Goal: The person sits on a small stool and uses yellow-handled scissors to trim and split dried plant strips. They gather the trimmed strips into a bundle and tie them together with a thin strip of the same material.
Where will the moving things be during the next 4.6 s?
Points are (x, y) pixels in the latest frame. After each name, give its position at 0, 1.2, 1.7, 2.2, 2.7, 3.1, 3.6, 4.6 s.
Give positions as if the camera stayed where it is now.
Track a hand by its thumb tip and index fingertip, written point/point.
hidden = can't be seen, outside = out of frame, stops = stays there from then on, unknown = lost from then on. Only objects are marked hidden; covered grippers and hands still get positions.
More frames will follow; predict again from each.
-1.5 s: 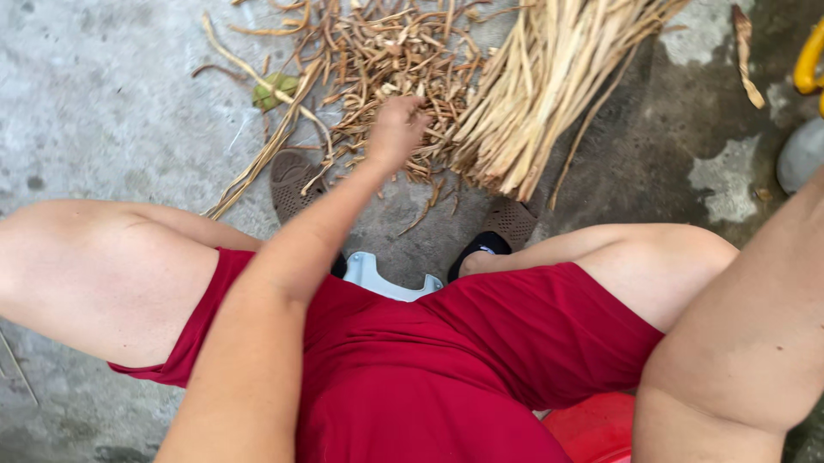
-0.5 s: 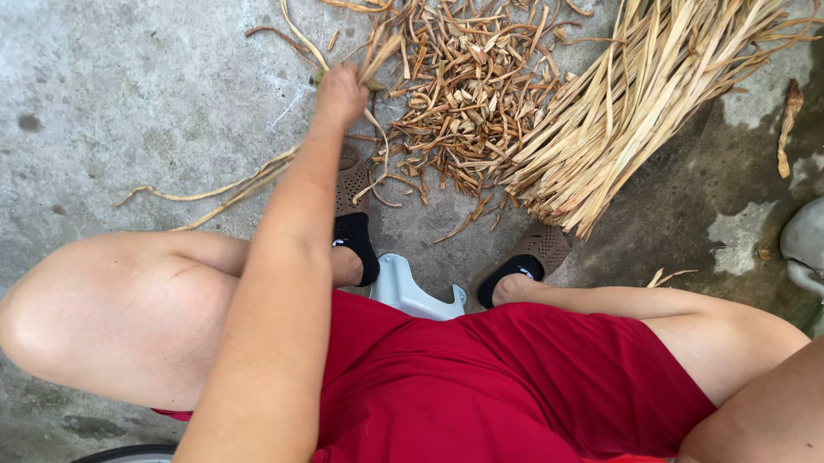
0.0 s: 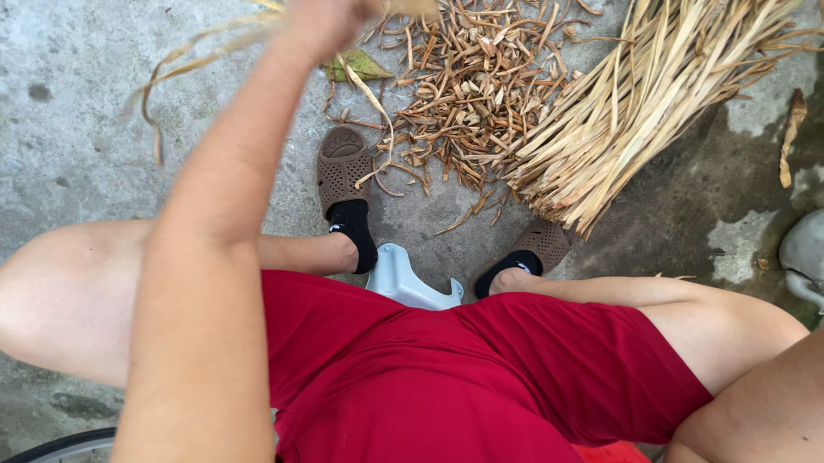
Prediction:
yellow-handled scissors: hidden (569, 96) (557, 86) (724, 82) (515, 218) (475, 224) (680, 144) (697, 141)
small handful of dried strips: hidden (546, 114) (551, 75) (593, 61) (635, 89) (594, 67) (583, 67) (552, 52)
right hand: (529, 245)/(532, 226) (525, 130)/(566, 45) (515, 104)/(558, 31) (666, 65)/(751, 10) (518, 202)/(531, 190) (475, 228)/(476, 200) (609, 161)/(682, 78) (620, 154)/(707, 75)

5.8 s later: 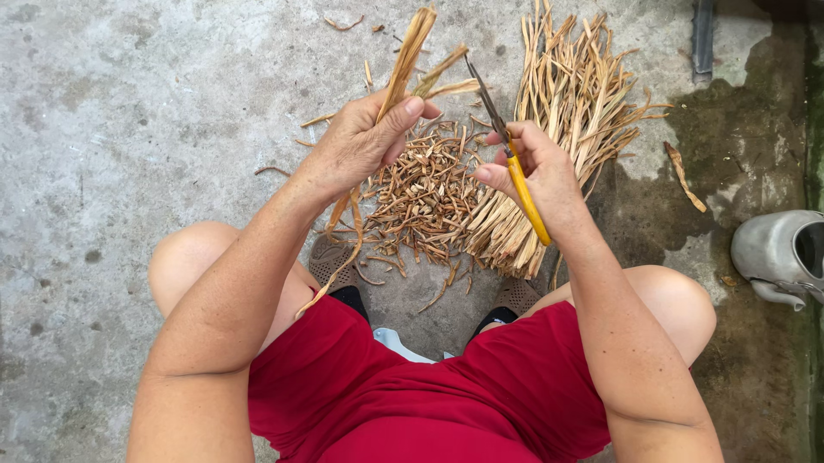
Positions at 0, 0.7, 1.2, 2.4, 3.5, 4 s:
yellow-handled scissors: (512, 157) (554, 114) (469, 197) (399, 326) (498, 164) (463, 180)
small handful of dried strips: (380, 122) (480, 141) (417, 148) (342, 160) (323, 160) (320, 180)
left hand: (421, 104)/(437, 119) (472, 151)/(462, 128) (393, 82)/(432, 89) (323, 35)/(357, 36) (326, 173)/(354, 193) (317, 197)/(343, 221)
right hand: (479, 167)/(496, 137) (500, 105)/(530, 87) (429, 207)/(447, 177) (405, 340)/(395, 316) (496, 174)/(474, 164) (468, 198)/(434, 180)

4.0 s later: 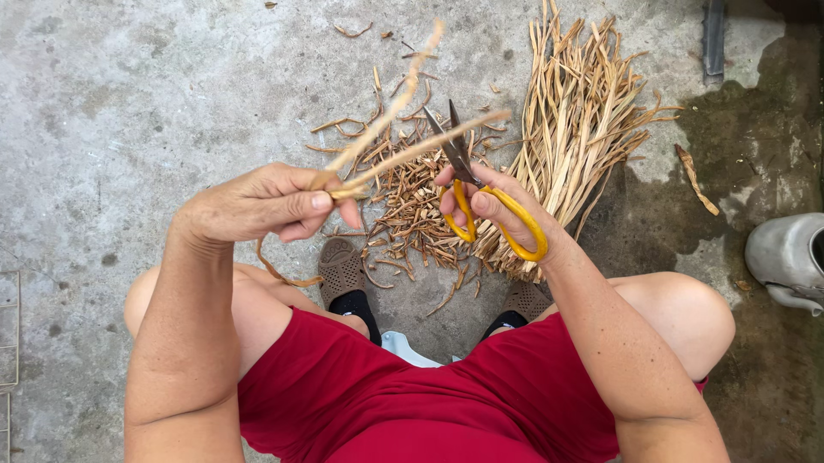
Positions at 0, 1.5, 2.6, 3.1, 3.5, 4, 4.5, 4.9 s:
yellow-handled scissors: (472, 183) (543, 262) (563, 390) hidden hidden hidden (555, 372) (555, 372)
small handful of dried strips: (332, 184) (326, 183) hidden (608, 189) (577, 209) hidden hidden hidden
large bundle of dried strips: (569, 141) (569, 141) (569, 141) (569, 141) (569, 141) (606, 160) (593, 161) (589, 165)
left hand: (329, 200)/(354, 223) (342, 98)/(335, 143) unknown
right hand: (477, 200)/(443, 184) (523, 308)/(528, 228) (533, 380)/(541, 386) (576, 239)/(572, 214) (574, 186)/(568, 186) (546, 236)/(549, 222) (544, 227)/(561, 230) (535, 231)/(561, 229)

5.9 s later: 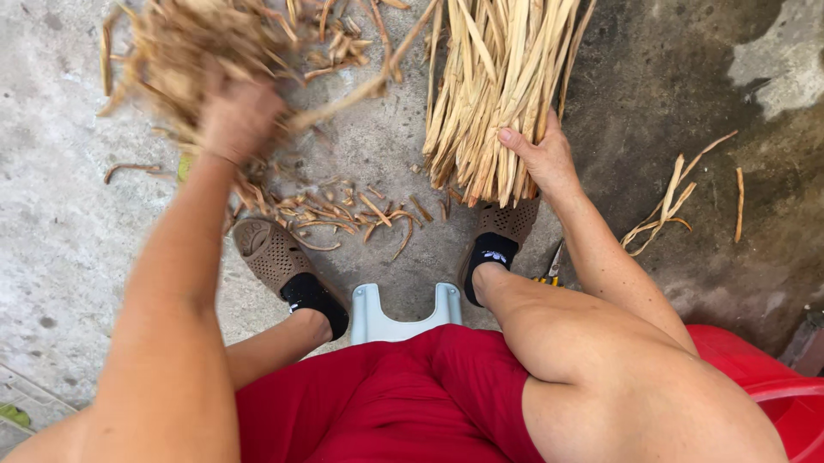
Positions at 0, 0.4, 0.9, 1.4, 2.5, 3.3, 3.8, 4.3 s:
large bundle of dried strips: (500, 84) (496, 76) (505, 68) (506, 82) (501, 77) (508, 84) (506, 73) (509, 63)
pile of short plant trimmings: (200, 58) (113, 47) (113, 47) (113, 47) (113, 47) (113, 47) (120, 83) (141, 97)
single pale dried strip: (376, 82) (393, 39) (426, 122) (410, 127) (365, 82) hidden hidden hidden
left hand: (272, 99)/(272, 107) (366, 49)/(378, 14) (442, 56)/(467, 3) (349, 39)/(359, 33) (380, 16)/(385, 5) (442, 267)/(451, 223) (272, 110)/(265, 77) (243, 118)/(219, 92)
right hand: (491, 129)/(534, 93) (487, 126)/(530, 90) (489, 128)/(528, 92) (493, 129)/(528, 94) (484, 124)/(529, 90) (480, 129)/(550, 70) (476, 127)/(546, 71) (484, 125)/(539, 70)

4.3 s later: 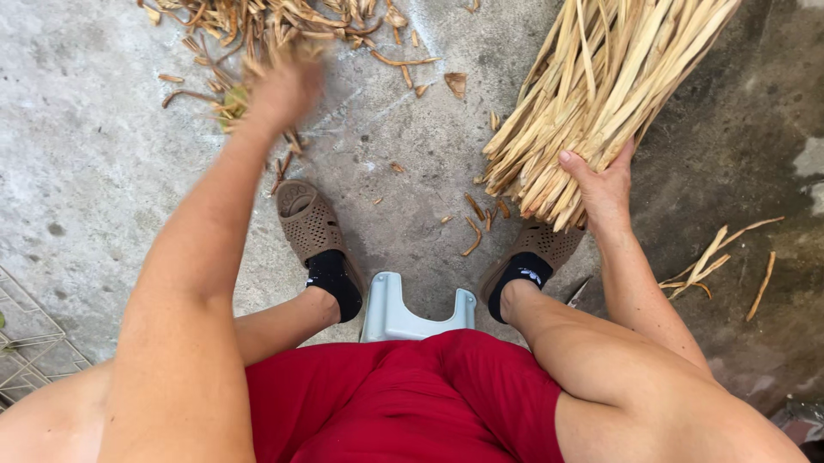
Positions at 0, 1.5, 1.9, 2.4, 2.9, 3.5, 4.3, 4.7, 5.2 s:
large bundle of dried strips: (605, 96) (634, 94) (641, 101) (638, 102) (644, 101) (737, 146) (751, 130) stops
long thin dried tying strip: hidden (655, 114) (759, 196) (719, 167) (736, 167) (736, 167) (776, 161) (768, 160) (759, 176)
pile of short plant trimmings: (264, 32) outside stops
left hand: (324, 79)/(308, 46) (612, 155)/(529, 62) (625, 154)/(535, 63) (622, 155)/(535, 66) (653, 133)/(576, 95) (775, 186)/(667, 145) (614, 208)/(630, 160) (604, 159)/(605, 145) (585, 168)/(581, 170)
right hand: (557, 148)/(624, 111) (596, 167)/(607, 168) (727, 183)/(726, 183) (580, 149)/(584, 129) (601, 108)/(571, 98) (727, 146)/(677, 144) (745, 141)/(725, 155) (726, 141)/(733, 144) (745, 146)/(742, 139)

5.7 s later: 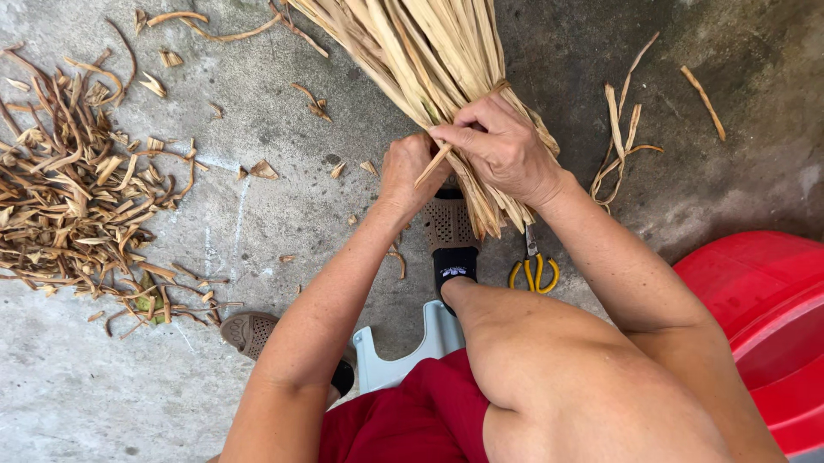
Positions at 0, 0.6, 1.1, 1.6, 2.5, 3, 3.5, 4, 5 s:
large bundle of dried strips: (438, 64) (428, 69) (434, 67) (513, 38) outside outside outside outside outside
long thin dried tying strip: (451, 139) (447, 138) (449, 130) (523, 65) outside outside outside outside outside
left hand: (456, 147)/(443, 151) (452, 139)/(450, 138) (443, 141)/(446, 126) (236, 155)/(233, 126) outside outside outside outside outside
right hand: (451, 141)/(438, 132) (456, 147)/(435, 133) (443, 133)/(446, 126) outside outside outside outside outside outside

